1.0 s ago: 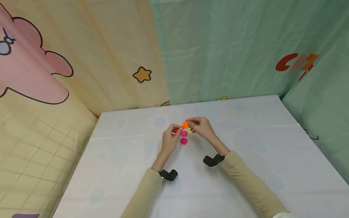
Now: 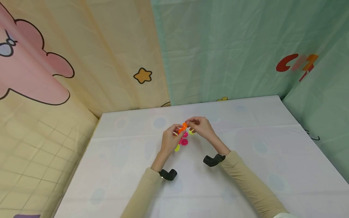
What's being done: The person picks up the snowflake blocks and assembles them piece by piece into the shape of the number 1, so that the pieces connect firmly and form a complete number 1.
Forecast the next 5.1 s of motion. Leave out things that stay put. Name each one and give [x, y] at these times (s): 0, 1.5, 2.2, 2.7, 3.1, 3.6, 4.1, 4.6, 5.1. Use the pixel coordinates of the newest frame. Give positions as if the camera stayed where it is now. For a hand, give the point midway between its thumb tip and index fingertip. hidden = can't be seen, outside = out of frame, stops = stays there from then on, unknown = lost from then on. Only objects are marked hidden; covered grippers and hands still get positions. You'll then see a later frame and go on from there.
yellow snowflake block: [193, 132] [192, 131] [194, 128] [194, 126] [192, 123] [188, 121] [188, 122] stops
right hand: [185, 123] [191, 132] [194, 127] [193, 125] [191, 123] [187, 119] stops

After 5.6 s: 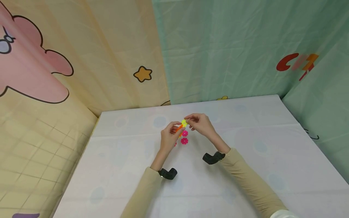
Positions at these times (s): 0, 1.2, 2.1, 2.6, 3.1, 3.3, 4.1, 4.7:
chain of linked snowflake blocks: [180, 128] [171, 127] [171, 127] [171, 127] [170, 127] [170, 127] [173, 130] [173, 131]
yellow snowflake block: [184, 123] [175, 122] [177, 124] [175, 123] [175, 123] [175, 123] [178, 126] [180, 127]
pink snowflake block: [184, 141] [184, 141] [185, 141] [184, 141] [186, 142] [186, 140] [187, 124] [186, 122]
left hand: [182, 127] [174, 124] [175, 126] [174, 125] [173, 124] [174, 125] [177, 128] [179, 129]
right hand: [184, 121] [186, 127] [184, 141] [183, 142] [185, 142] [186, 139] [186, 124] [186, 120]

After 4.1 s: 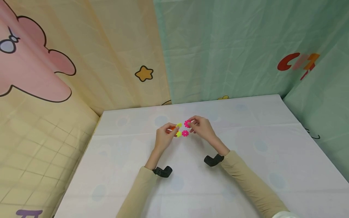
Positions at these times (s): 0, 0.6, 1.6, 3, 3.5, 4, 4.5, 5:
pink snowflake block: [188, 124] [187, 121] [187, 122] [185, 123] [184, 123] [179, 121] stops
right hand: [187, 123] [186, 119] [186, 120] [184, 122] [183, 121] [185, 117] [186, 127] [185, 132]

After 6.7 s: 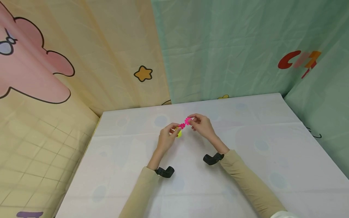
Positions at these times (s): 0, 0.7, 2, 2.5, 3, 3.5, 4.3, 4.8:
chain of linked snowflake blocks: [176, 131] [177, 131] [178, 131] [177, 130] [176, 131] [169, 135] stops
pink snowflake block: [182, 126] [183, 126] [183, 125] [182, 124] [181, 125] [173, 123] stops
pink snowflake block: [188, 121] [187, 120] [187, 121] [185, 120] [185, 121] [176, 119] stops
left hand: [180, 127] [182, 128] [182, 127] [181, 125] [181, 125] [175, 123] [172, 121] [172, 121]
right hand: [187, 120] [187, 119] [186, 120] [185, 119] [186, 118] [185, 120] [178, 132] [177, 135]

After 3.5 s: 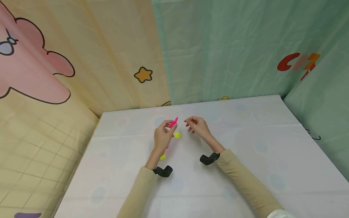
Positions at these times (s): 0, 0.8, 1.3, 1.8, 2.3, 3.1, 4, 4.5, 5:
chain of linked snowflake blocks: [168, 136] [167, 136] [167, 135] [167, 133] [168, 133] [175, 130] [179, 130] [179, 131] [177, 135]
pink snowflake block: [172, 124] [170, 123] [170, 123] [172, 124] [172, 124] [176, 128] [180, 129] [180, 128] [182, 123]
pink snowflake block: [176, 120] [174, 118] [174, 118] [175, 120] [175, 121] [179, 123] [182, 122] [181, 122] [184, 119]
yellow snowflake block: [178, 135] [177, 135] [178, 135] [180, 134] [185, 124] [185, 118] [186, 118] [184, 117] [187, 113]
right hand: [184, 121] [177, 133] [176, 136] [179, 133] [184, 124] [185, 116] [185, 116] [183, 115] [187, 111]

